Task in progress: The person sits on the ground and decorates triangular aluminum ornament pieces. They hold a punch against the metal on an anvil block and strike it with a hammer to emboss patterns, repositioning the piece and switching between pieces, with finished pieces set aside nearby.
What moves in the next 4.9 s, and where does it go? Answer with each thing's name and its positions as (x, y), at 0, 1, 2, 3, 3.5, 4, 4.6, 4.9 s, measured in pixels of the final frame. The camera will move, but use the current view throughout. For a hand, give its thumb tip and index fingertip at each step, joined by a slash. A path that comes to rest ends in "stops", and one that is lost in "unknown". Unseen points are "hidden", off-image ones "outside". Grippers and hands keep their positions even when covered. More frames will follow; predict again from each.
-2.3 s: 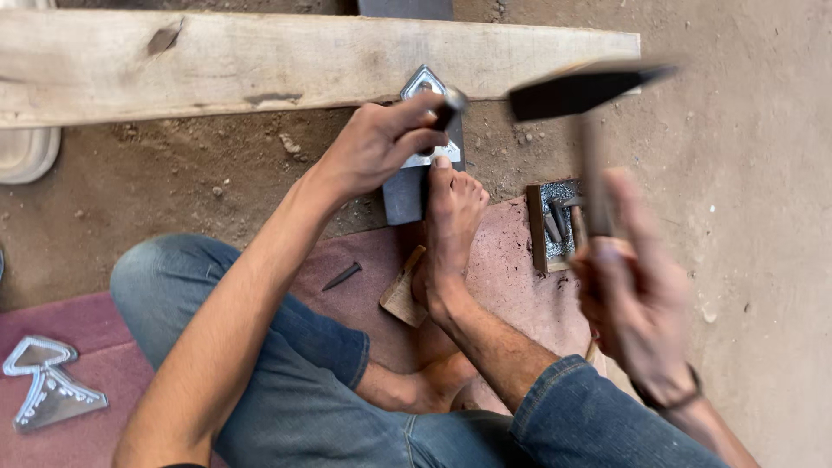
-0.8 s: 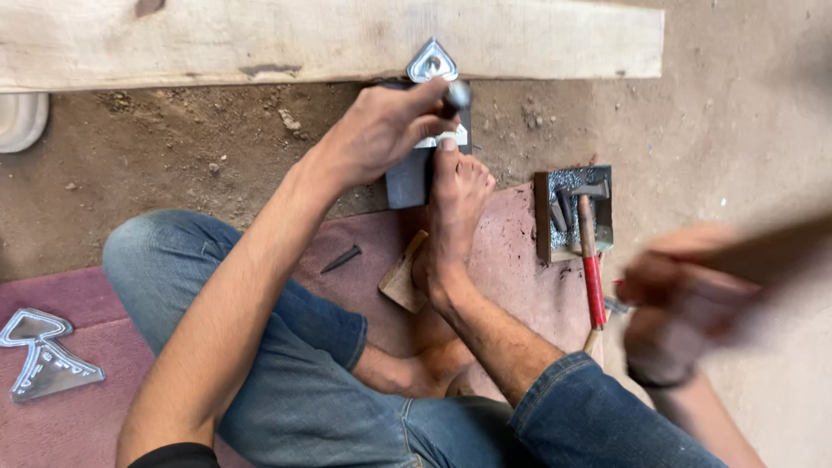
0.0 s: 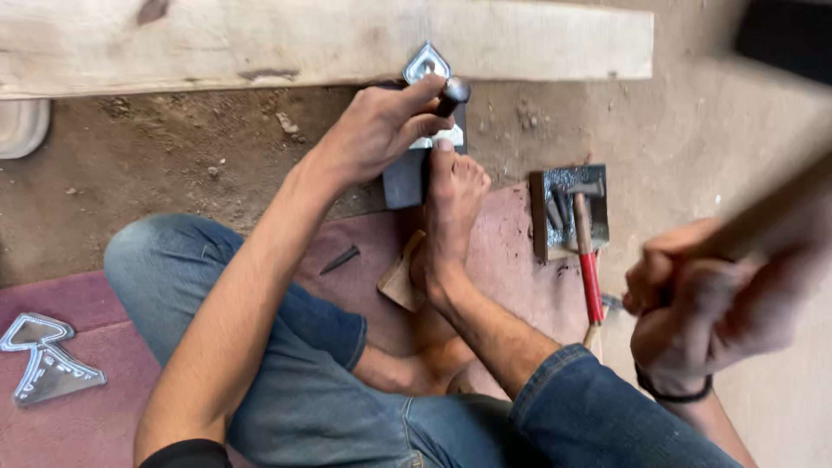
large hammer with red-gripped wooden handle: (774, 208) (583, 153) (542, 146) (503, 190) (507, 195) (505, 215) stops
steel punch: (447, 104) (456, 115) (437, 99) (384, 116) (382, 117) (394, 120) (318, 101) (316, 103)
embossed triangular aluminum ornament: (429, 86) (429, 86) (429, 86) (429, 86) (431, 102) (443, 101) outside outside
left hand: (442, 119)/(446, 88) (442, 130)/(452, 98) (440, 116)/(445, 83) (407, 120)/(389, 126) (407, 118)/(390, 114) (400, 124)/(408, 99) (341, 83)/(331, 59) (331, 87)/(325, 65)
right hand: (626, 234)/(674, 174) (583, 230)/(622, 169) (554, 223)/(572, 169) (505, 235)/(524, 193) (507, 239)/(520, 201) (497, 135)/(523, 70) outside outside

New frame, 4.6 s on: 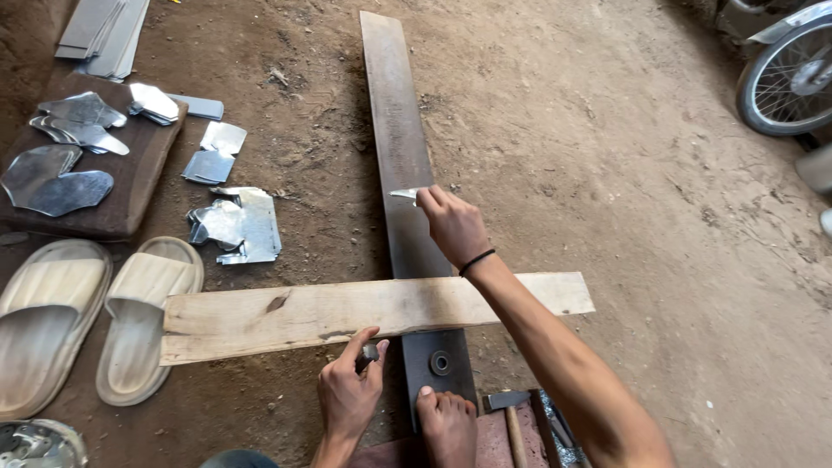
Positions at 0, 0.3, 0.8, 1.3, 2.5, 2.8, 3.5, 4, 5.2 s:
steel punch: (365, 358) (364, 359) (360, 355) (332, 352) (302, 377) (294, 378) (209, 241) outside hidden
embossed triangular aluminum ornament: (407, 195) (411, 224) (411, 197) (410, 205) stops
left hand: (382, 345)/(375, 329) (376, 348)/(371, 333) (372, 344)/(370, 333) (348, 336)/(347, 330) (320, 351)/(314, 369) (312, 351)/(310, 374) (245, 234)/(228, 247) outside unknown
right hand: (428, 213)/(424, 209) (433, 267)/(414, 247) (424, 252)/(414, 215) (421, 353)/(409, 326) (394, 406)/(395, 396) (392, 414)/(391, 404) (398, 417)/(399, 405) (392, 416)/(394, 406) (391, 415)/(397, 408)

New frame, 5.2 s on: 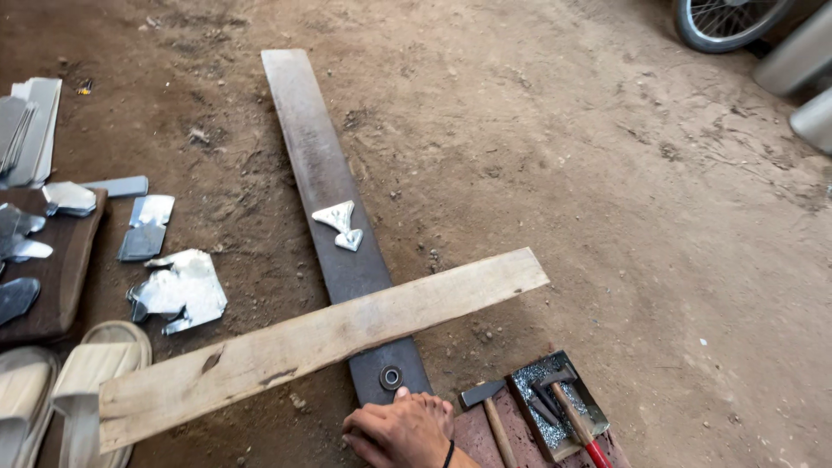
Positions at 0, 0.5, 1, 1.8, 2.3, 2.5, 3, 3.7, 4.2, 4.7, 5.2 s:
steel punch: hidden hidden hidden (304, 406) (339, 405) (338, 404) (332, 404) (334, 399) (325, 397) (329, 404) (345, 387)
embossed triangular aluminum ornament: hidden hidden hidden (356, 389) (375, 397) (373, 398) (369, 387) (357, 386) (351, 398) (360, 369) (382, 356)
right hand: (351, 441)/(357, 432) (356, 423)/(351, 425) (363, 411)/(357, 409) (377, 389)/(381, 390) (384, 394)/(390, 381) (380, 401)/(388, 388) (378, 405)/(386, 376) (381, 402)/(387, 395) (384, 405)/(386, 397) (392, 392)/(388, 390) (404, 375)/(401, 364)

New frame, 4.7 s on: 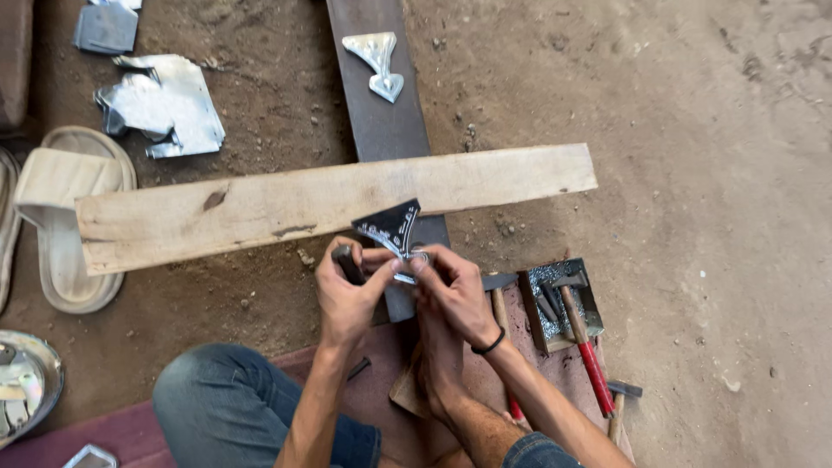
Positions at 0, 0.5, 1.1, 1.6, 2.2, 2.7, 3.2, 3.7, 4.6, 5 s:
large hammer with red-gripped wooden handle: (502, 322) (502, 322) (502, 322) (502, 322) (502, 322) (502, 322) (502, 333) (661, 275) (623, 311) (579, 292)
steel punch: (350, 266) (367, 251) (366, 240) (357, 254) (388, 234) (428, 250) (433, 248) (422, 233) (434, 242) (433, 243)
embossed triangular aluminum ornament: (394, 237) (420, 226) (432, 213) (418, 229) (418, 231) (416, 227) stops
left hand: (397, 260)/(367, 259) (399, 247)/(378, 247) (404, 240)/(384, 240) (394, 252)/(369, 256) (398, 241)/(387, 210) (418, 262)/(428, 232) (421, 262)/(431, 230) (417, 244)/(422, 215) (421, 254)/(432, 226) (419, 254)/(431, 225)
right hand: (416, 266)/(411, 263) (430, 251)/(427, 239) (441, 243)/(440, 235) (428, 256)/(427, 250) (429, 255)/(428, 249) (440, 254)/(438, 247) (496, 365)/(514, 350) (599, 370)/(589, 345) (571, 378)/(563, 370) (570, 374)/(564, 371)

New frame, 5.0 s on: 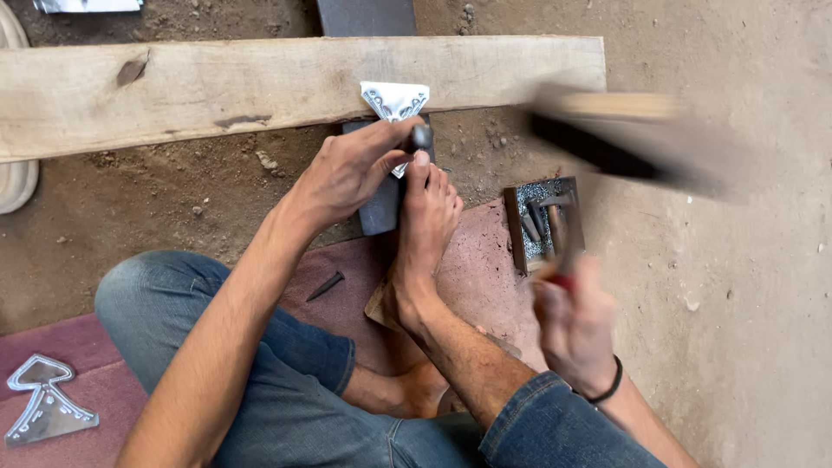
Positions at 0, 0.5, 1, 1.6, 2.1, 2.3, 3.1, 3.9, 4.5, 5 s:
large hammer with red-gripped wooden handle: (578, 202) (760, 222) (746, 259) (511, 185) (610, 170) (729, 228) (703, 251) (725, 311) (570, 190) (672, 222)
steel punch: (415, 142) (407, 130) (404, 129) (415, 138) (407, 128) (415, 139) (417, 140) (421, 139) (414, 139) (408, 128)
left hand: (398, 155)/(414, 119) (399, 145)/(404, 102) (396, 141)/(403, 97) (400, 149)/(415, 112) (394, 139)/(415, 98) (397, 148)/(421, 111) (401, 155)/(418, 116) (398, 148)/(423, 112) (400, 148)/(417, 116) (398, 140)/(411, 102)
right hand: (553, 289)/(546, 286) (642, 305)/(605, 287) (607, 287)/(590, 273) (561, 275)/(554, 278) (598, 279)/(578, 277) (614, 285)/(587, 276) (611, 294)/(583, 285) (636, 310)/(600, 290) (596, 284)/(580, 290) (615, 295)/(596, 291)

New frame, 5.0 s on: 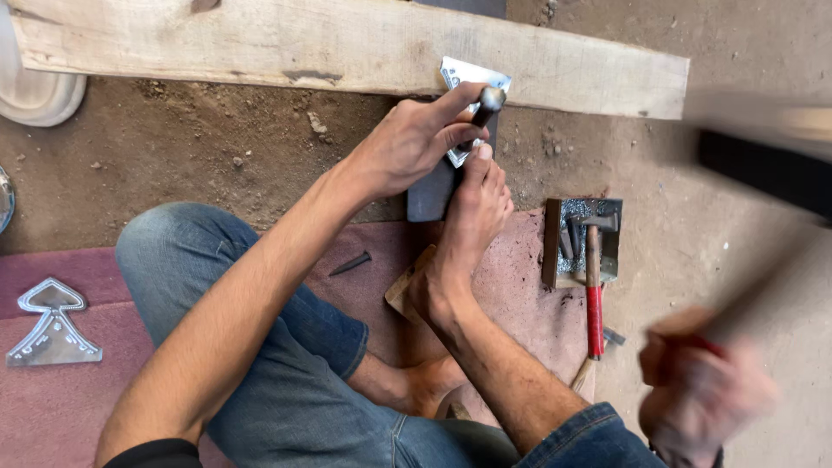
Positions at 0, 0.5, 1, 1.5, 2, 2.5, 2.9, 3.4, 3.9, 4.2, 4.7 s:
large hammer with red-gripped wooden handle: (767, 273) (787, 371) (713, 227) (636, 194) (808, 311) (794, 384) (790, 382) (763, 351) (650, 219) (750, 344) (692, 232)
steel punch: (481, 117) (481, 119) (494, 132) (493, 134) (488, 119) (480, 116) (476, 119) (486, 127) (496, 140) (494, 130) (500, 143)
left hand: (466, 127)/(493, 89) (472, 129)/(493, 89) (473, 139)/(504, 107) (473, 139)/(506, 98) (470, 132)/(502, 98) (468, 126)/(498, 90) (468, 132)/(493, 101) (469, 132)/(499, 101) (473, 143)/(509, 111) (473, 136)/(509, 102) (479, 143)/(507, 110)
right hand: (677, 336)/(649, 327) (739, 353)/(685, 321) (662, 317)/(633, 307) (655, 310)/(633, 311) (739, 333)/(674, 319) (680, 343)/(639, 325) (702, 344)/(644, 329) (695, 323)/(646, 301) (648, 310)/(636, 311) (721, 341)/(654, 317) (663, 324)/(640, 317)

